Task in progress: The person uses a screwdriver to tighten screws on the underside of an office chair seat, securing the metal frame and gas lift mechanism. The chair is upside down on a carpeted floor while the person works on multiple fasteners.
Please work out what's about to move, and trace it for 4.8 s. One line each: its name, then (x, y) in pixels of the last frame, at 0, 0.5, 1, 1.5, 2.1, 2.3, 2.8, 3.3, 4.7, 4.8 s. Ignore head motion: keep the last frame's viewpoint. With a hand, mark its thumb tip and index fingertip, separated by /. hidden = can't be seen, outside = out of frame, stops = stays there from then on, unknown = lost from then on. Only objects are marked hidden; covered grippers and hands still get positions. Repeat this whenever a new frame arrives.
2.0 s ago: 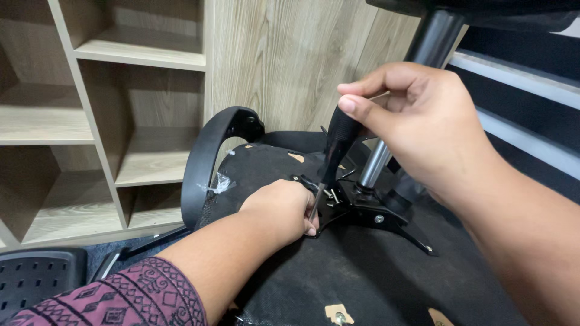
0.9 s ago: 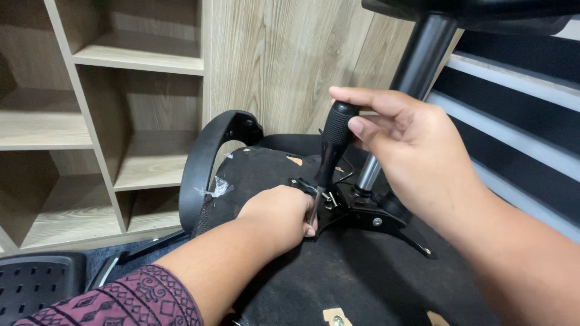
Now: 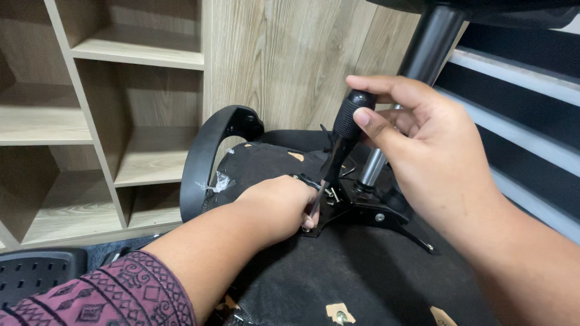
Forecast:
black-handled screwdriver: (337, 156) (337, 156) (344, 163) (341, 159) (341, 158) (341, 158) (336, 160) (342, 161) (361, 150) (358, 153)
left hand: (306, 218)/(305, 227) (304, 224)/(310, 227) (304, 222)/(308, 229) (308, 226)/(306, 226) (313, 232)/(308, 225) (310, 229)/(309, 223) (310, 224)/(307, 212) (317, 222)/(313, 214) (305, 208)/(311, 199) (306, 211)/(312, 201)
right hand: (357, 119)/(349, 86) (353, 114)/(345, 91) (342, 115)/(369, 117) (366, 116)/(357, 94) (363, 120)/(353, 92) (359, 120)/(352, 94) (357, 125)/(348, 94) (359, 128)/(362, 96) (401, 117)/(411, 79) (398, 117)/(406, 82)

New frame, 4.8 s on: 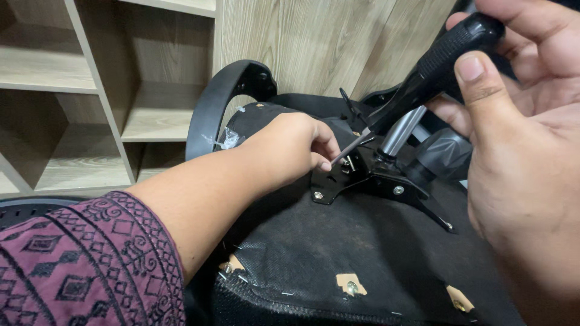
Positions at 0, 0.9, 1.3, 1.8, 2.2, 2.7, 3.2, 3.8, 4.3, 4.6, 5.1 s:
black-handled screwdriver: (403, 100) (382, 117) (359, 104) (364, 101) (361, 109) (363, 110) (356, 107) (350, 111) (350, 111) (352, 104) (358, 113)
left hand: (325, 170)/(333, 161) (322, 196)/(329, 187) (321, 192)/(323, 185) (359, 113)/(355, 92) (384, 98)/(370, 77) (392, 98)/(369, 94) (364, 63)/(364, 53) (381, 82)/(357, 57) (379, 74)/(378, 52) (394, 78)/(350, 56) (390, 84)/(380, 65)
right hand: (465, 52)/(486, 3) (428, 64)/(430, 20) (391, 26)/(374, 6) (400, 27)/(381, 17) (392, 40)/(390, 31) (376, 37)/(395, 35) (386, 43)/(379, 29) (352, 52)/(384, 44) (374, 48)/(386, 47) (385, 36)/(382, 27) (379, 44)/(401, 47)

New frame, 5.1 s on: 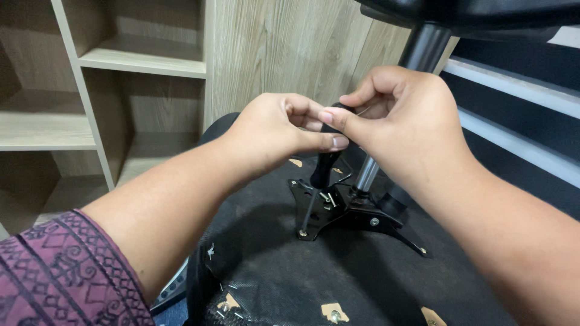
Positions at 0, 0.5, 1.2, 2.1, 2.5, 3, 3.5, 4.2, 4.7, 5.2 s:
black-handled screwdriver: (324, 167) (328, 169) (326, 167) (330, 176) (274, 116) (261, 129) (250, 138) (259, 149) (225, 157) (232, 153)
black office chair: (357, 201) (357, 201) (357, 201) (357, 201) (357, 201) (357, 201) (357, 201) (352, 202) (370, 201) (377, 203)
left hand: (344, 144)/(337, 127) (357, 148)/(331, 120) (357, 152)/(332, 125) (354, 163)/(348, 152) (287, 99)/(280, 96) (269, 110)/(261, 105) (258, 113)/(255, 115) (261, 115)/(261, 121) (230, 111)/(241, 126) (228, 111)/(241, 122)
right hand: (332, 115)/(349, 116) (335, 113)/(358, 114) (341, 125)/(342, 104) (350, 119)/(355, 111) (314, 262)/(321, 215) (298, 268)/(305, 248) (287, 238)/(307, 241) (290, 240)/(307, 246) (328, 253)/(350, 256) (335, 250)/(360, 257)

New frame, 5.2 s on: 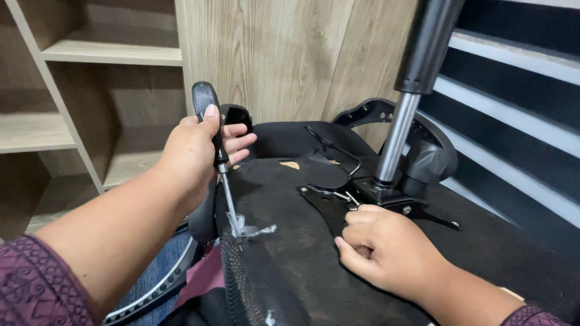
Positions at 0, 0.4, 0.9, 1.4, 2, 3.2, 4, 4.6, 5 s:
black-handled screwdriver: (219, 152) (293, 170) (398, 207) (494, 284) (434, 309) (450, 284) (475, 271) (451, 238) (439, 223)
black office chair: (381, 192) (378, 193) (378, 193) (363, 203) (363, 201) (371, 198) (375, 191) (364, 192) (361, 196)
left hand: (209, 106)/(226, 117) (277, 121)/(300, 132) (336, 177)/(333, 187) (262, 184)/(239, 166) (242, 166)/(235, 167) (231, 181)/(220, 187) (216, 185)/(188, 190) (185, 225)/(146, 228) (175, 274)/(130, 282)
right hand: (339, 247)/(366, 252) (344, 218)/(327, 213) (381, 214)/(404, 244) (448, 247)/(433, 257) (433, 274)/(440, 293) (446, 259)/(455, 282) (470, 242)/(465, 242) (442, 215)/(438, 214) (432, 209)/(435, 201)

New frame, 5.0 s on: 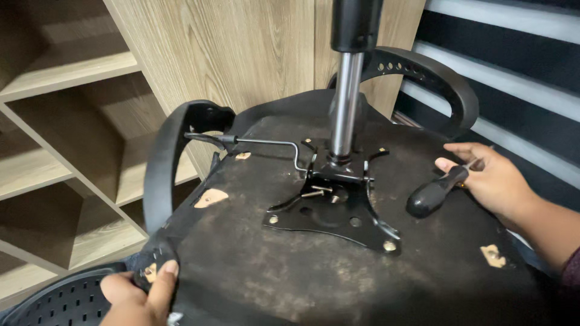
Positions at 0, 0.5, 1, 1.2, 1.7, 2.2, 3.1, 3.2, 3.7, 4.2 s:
black-handled screwdriver: (450, 178) (447, 160) (493, 193) (479, 195) (453, 223) (467, 224) (568, 168) (564, 166) (488, 153) (473, 162)
black office chair: (340, 168) (353, 168) (344, 168) (333, 164) (338, 154) (341, 167) stops
left hand: (171, 272)/(133, 284) (193, 299)/(156, 308) (195, 256)/(181, 286) (187, 241)/(197, 279) (199, 225)/(208, 249) (225, 238)/(187, 206) (191, 316)/(217, 237) (193, 288)/(216, 234) (273, 244)/(269, 188) (304, 229)/(302, 174)
right hand: (439, 164)/(445, 153) (436, 149)/(428, 151) (444, 150)/(421, 165) (436, 153)/(415, 169) (409, 180)/(402, 188) (429, 173)/(409, 194) (475, 176)/(482, 222) (474, 183)/(478, 216) (519, 166)/(459, 195) (504, 179)/(448, 199)

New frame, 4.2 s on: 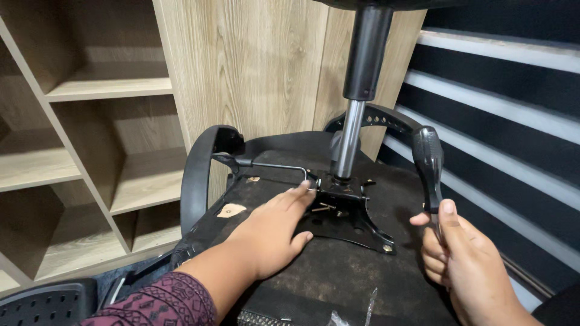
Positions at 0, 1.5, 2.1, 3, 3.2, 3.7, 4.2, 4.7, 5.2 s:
black-handled screwdriver: (432, 197) (428, 200) (443, 191) (303, 129) (281, 128) (265, 135) (248, 134) (237, 126) (229, 131)
silver screw: hidden hidden (230, 187) (223, 211) (221, 216) (228, 210) (230, 211) (224, 207) hidden
left hand: (309, 233)/(311, 192) (321, 229)/(329, 224) (225, 179)/(226, 179) (223, 214)/(218, 209) (227, 213)/(223, 211) (230, 209)/(234, 202) (232, 210)/(237, 204) (237, 199)/(234, 200) (230, 202)/(229, 199)
right hand: (452, 210)/(415, 224) (447, 204)/(411, 229) (447, 212)/(421, 224) (276, 142)/(273, 152) (258, 145)/(257, 152) (244, 159)/(245, 163) (234, 165)/(235, 160) (229, 162)/(230, 146) (210, 56)/(208, 40)

